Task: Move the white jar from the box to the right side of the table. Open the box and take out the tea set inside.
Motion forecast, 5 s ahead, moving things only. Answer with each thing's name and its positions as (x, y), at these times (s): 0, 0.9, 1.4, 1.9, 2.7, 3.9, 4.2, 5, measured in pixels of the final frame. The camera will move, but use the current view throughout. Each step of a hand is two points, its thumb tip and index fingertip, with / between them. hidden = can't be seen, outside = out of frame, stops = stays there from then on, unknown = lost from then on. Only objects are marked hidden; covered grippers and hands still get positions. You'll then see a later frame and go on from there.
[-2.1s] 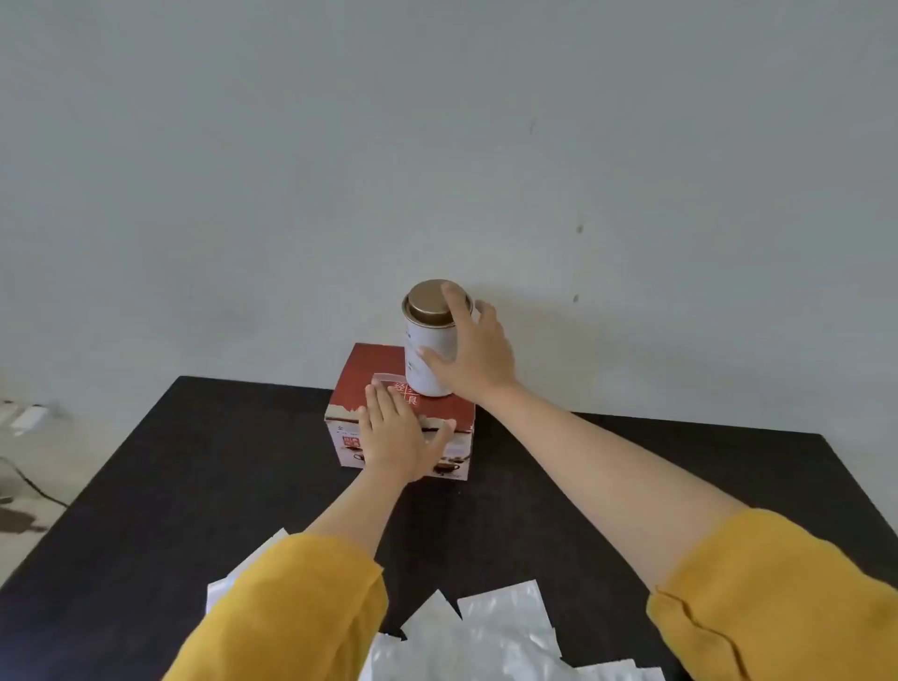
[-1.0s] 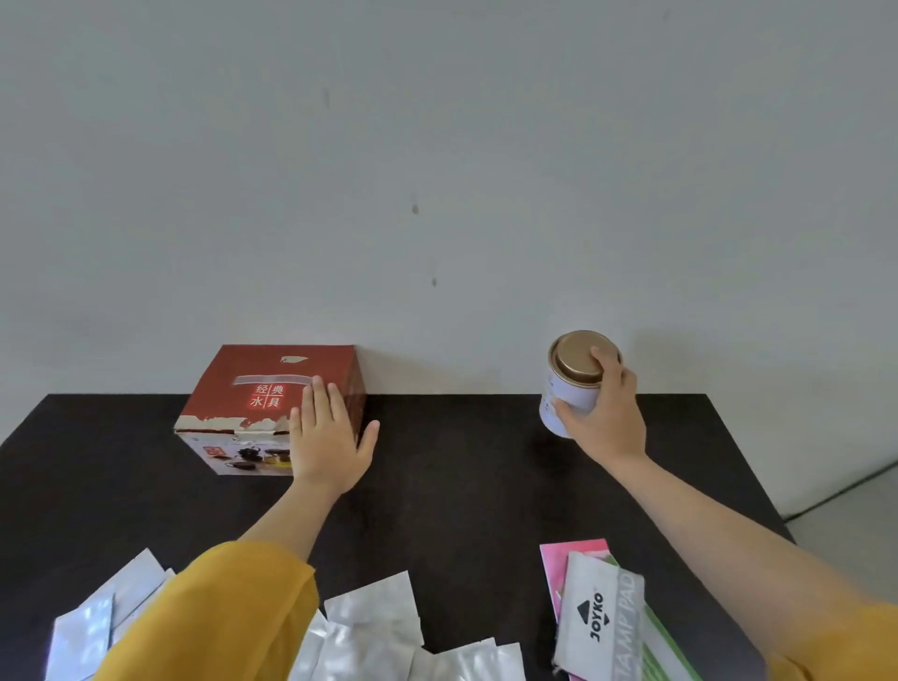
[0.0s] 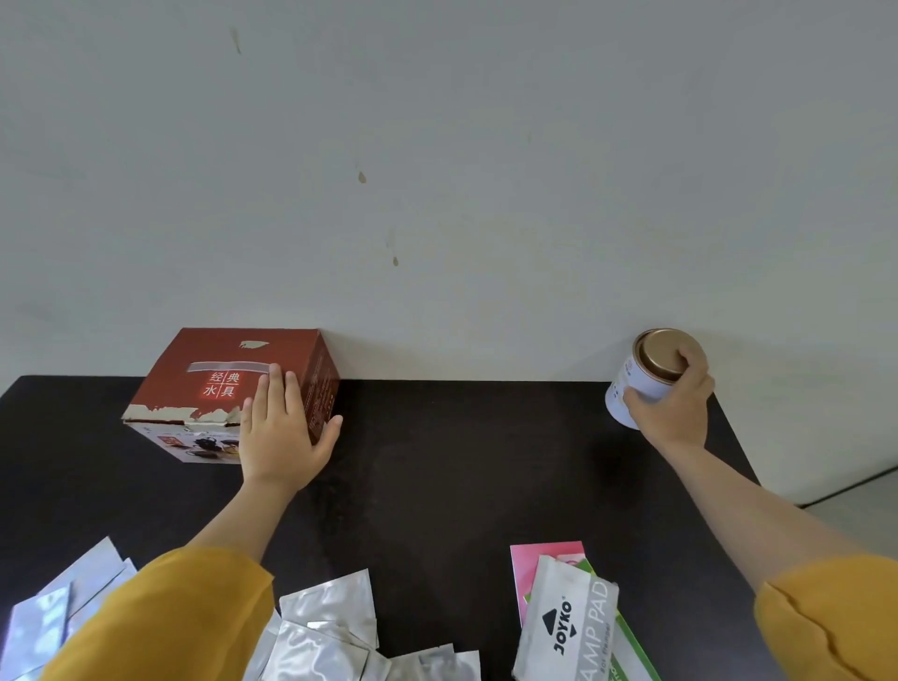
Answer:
red cardboard box: (230, 396) (230, 396) (230, 396) (238, 402) (233, 407) (159, 484) (207, 473) (199, 476)
left hand: (337, 416)/(289, 378) (247, 405)/(224, 370) (177, 417)/(169, 373) (187, 419)/(172, 370) (186, 432)/(153, 397) (91, 409)/(45, 348) (147, 414)/(150, 375) (137, 420)/(151, 376)
right hand: (627, 395)/(681, 351) (332, 412)/(370, 364) (219, 443)/(232, 422) (218, 457)/(234, 418) (239, 437)/(282, 398) (176, 409)/(234, 347) (207, 420)/(266, 364) (124, 480)/(178, 416)

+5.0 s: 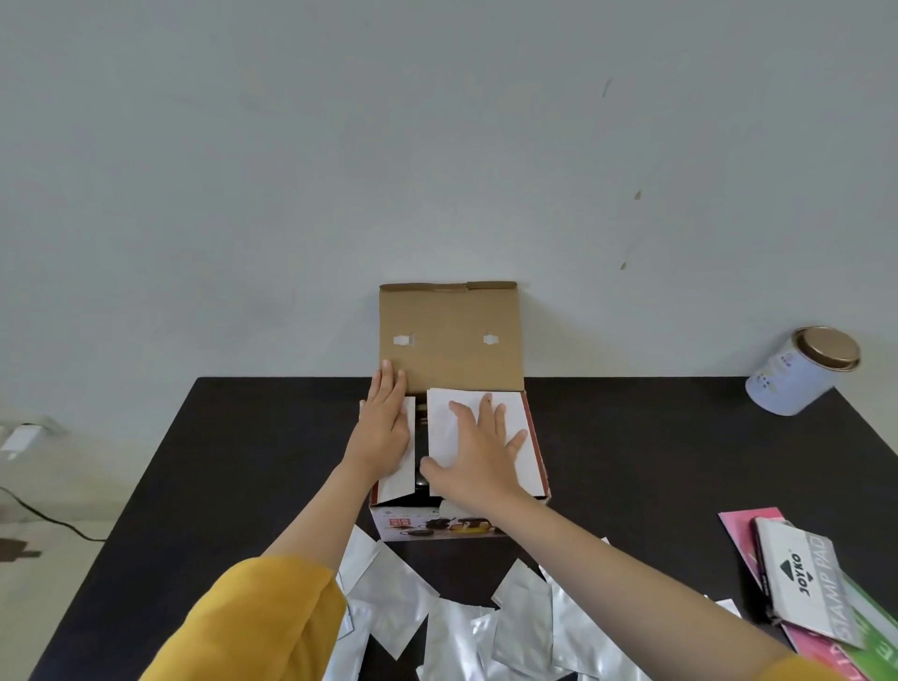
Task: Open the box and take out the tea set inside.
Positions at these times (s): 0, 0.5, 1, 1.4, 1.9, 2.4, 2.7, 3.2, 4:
stack of round bamboo coasters: hidden (494, 436) (494, 436) (494, 436) (494, 436) (488, 433) (488, 435) (559, 399) (692, 402)
left hand: (398, 405)/(399, 367) (402, 404)/(400, 366) (431, 411)/(400, 367) (421, 407)/(400, 367) (358, 415)/(365, 387) (435, 430)/(371, 402) (435, 430)/(372, 402) (447, 431)/(408, 405) (467, 440)/(402, 413)
right hand: (426, 454)/(450, 399) (633, 399)/(613, 368) (510, 427)/(523, 406) (500, 428)/(531, 394) (500, 431)/(530, 396) (467, 463)/(498, 386) (472, 474)/(493, 403) (534, 423)/(567, 380) (665, 414)/(695, 396)

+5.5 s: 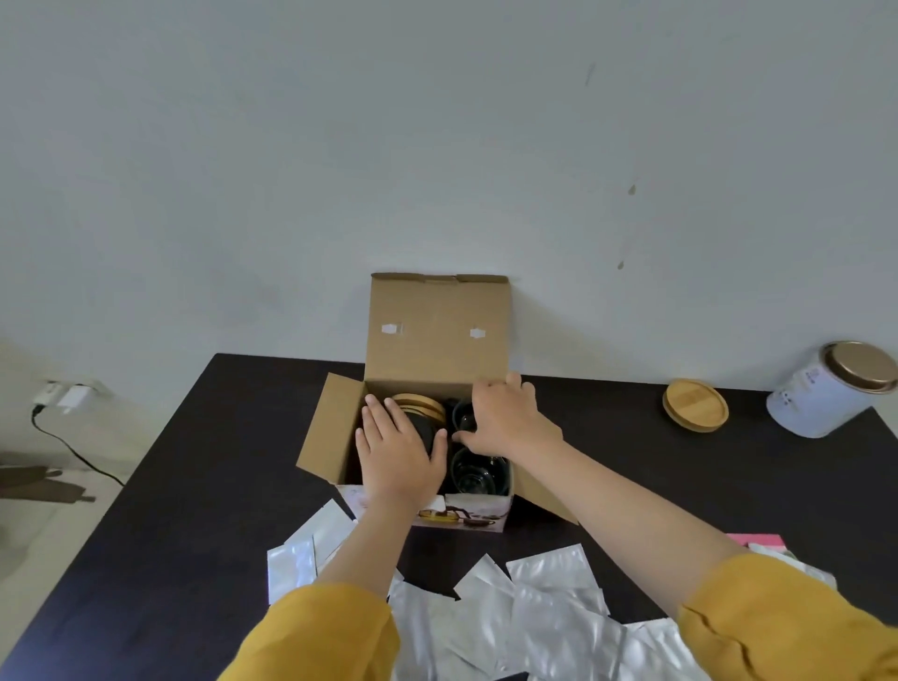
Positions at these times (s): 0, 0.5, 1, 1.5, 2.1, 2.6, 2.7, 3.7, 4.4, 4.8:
glass cup with black handle: (470, 420) (508, 386) (750, 444) (756, 423) (756, 405) (748, 396) stops
glass cup with black handle: (478, 473) (478, 473) (478, 473) (478, 473) (478, 473) (478, 473) (478, 473) (471, 470) (510, 408) (713, 459)
left hand: (441, 428)/(384, 397) (440, 430)/(388, 397) (438, 434)/(387, 401) (438, 433)/(385, 404) (442, 432)/(384, 407) (441, 433)/(384, 410) (441, 432)/(384, 409) (422, 433)/(385, 398) stops
right hand: (450, 431)/(481, 401) (495, 397)/(526, 372) (742, 467)/(738, 423) (763, 444)/(742, 400) (767, 425)/(740, 383) (757, 412)/(736, 376) (755, 411)/(734, 375) (452, 483)/(485, 466) (485, 427)/(508, 375) (696, 471)/(728, 465)

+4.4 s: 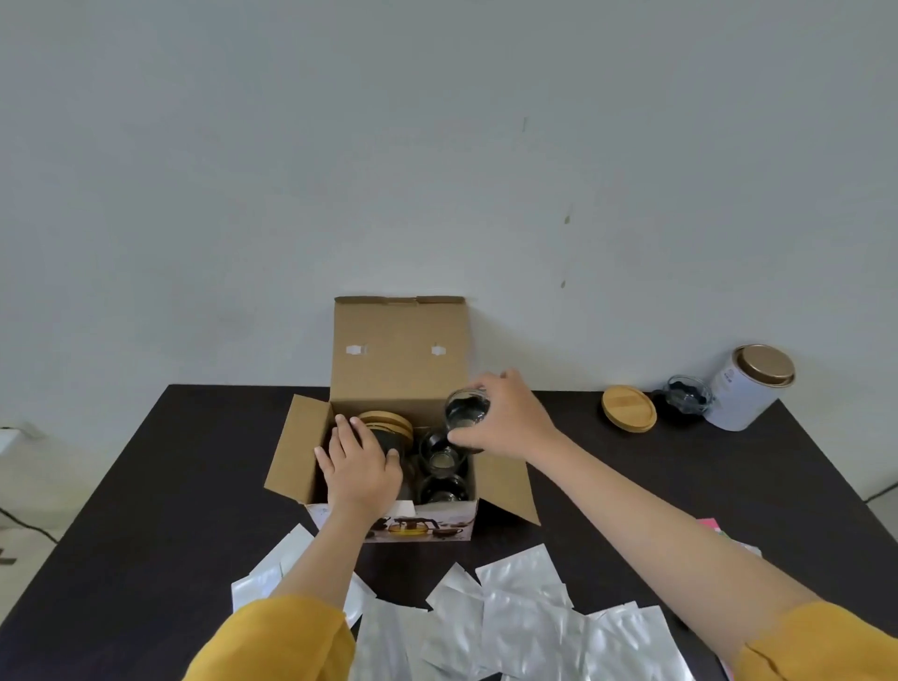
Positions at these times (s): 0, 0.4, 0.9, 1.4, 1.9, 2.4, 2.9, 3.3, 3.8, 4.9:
glass cup with black handle: (470, 417) (653, 453) (702, 447) (697, 430) stops
glass cup with black handle: (443, 491) (443, 491) (443, 491) (443, 491) (443, 491) (443, 491) (436, 491) (431, 463) (601, 437) (716, 469)
right hand: (447, 435)/(467, 386) (638, 464)/(664, 457) (684, 449)/(724, 447) (678, 430)/(714, 429) (609, 439)/(629, 415) (420, 479)/(438, 466) (428, 484)/(434, 477) (411, 483)/(432, 454) (586, 448)/(602, 437) (690, 466)/(739, 462)

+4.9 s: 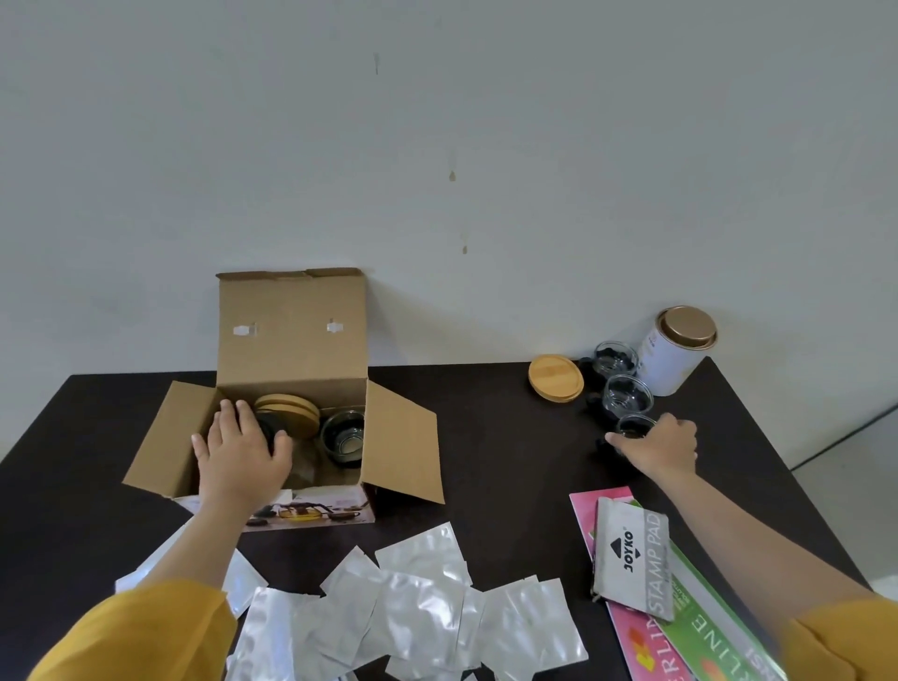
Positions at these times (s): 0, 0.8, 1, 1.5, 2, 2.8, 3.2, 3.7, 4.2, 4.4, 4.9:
glass cup with black handle: (345, 437) (342, 441) (348, 443) (343, 442) (351, 393) (699, 412) (689, 418) stops
right hand: (606, 436)/(657, 428) (326, 441)/(325, 432) (329, 446)/(335, 415) (325, 445)/(332, 425) (334, 415)/(361, 389) (716, 438)/(702, 391) (705, 439)/(683, 395) (679, 432)/(675, 388) (680, 431)/(657, 394) (590, 409)/(580, 391) (281, 401)/(322, 402)

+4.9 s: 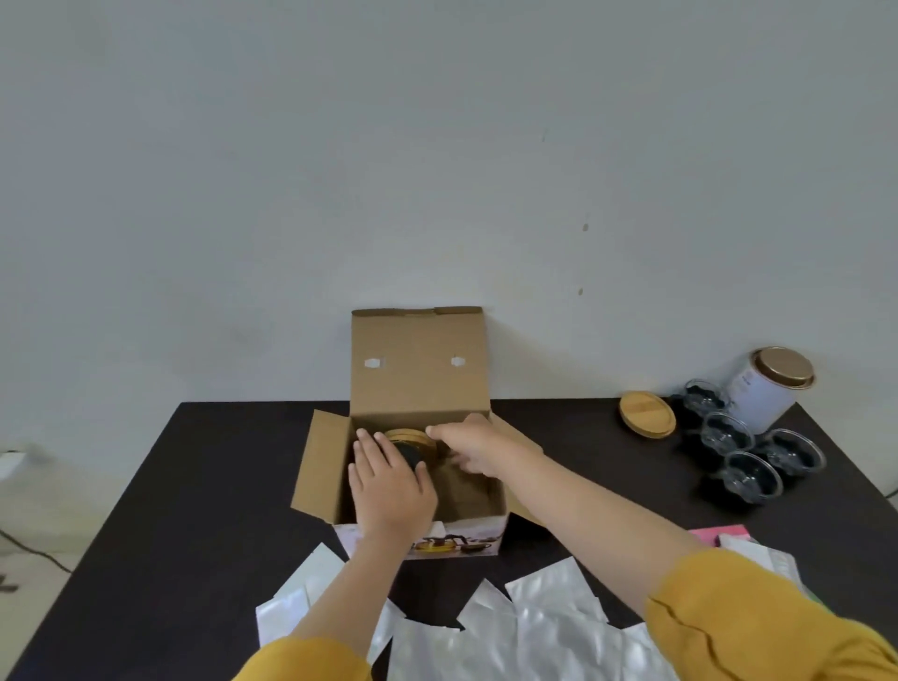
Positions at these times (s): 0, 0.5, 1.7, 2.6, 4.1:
stack of round bamboo coasters: (411, 444) (402, 440) (583, 426) (580, 439) (555, 454)
glass teapot with black lid: (408, 470) (408, 470) (408, 470) (408, 470) (419, 434)
left hand: (418, 459)/(375, 430) (421, 474)/(382, 448) (421, 461)/(379, 439) (423, 463)/(378, 441) (407, 520)/(349, 443)
right hand: (423, 432)/(447, 434) (389, 424)/(423, 447) (564, 421)/(604, 420) (569, 451)/(611, 422) (405, 444)/(419, 389)

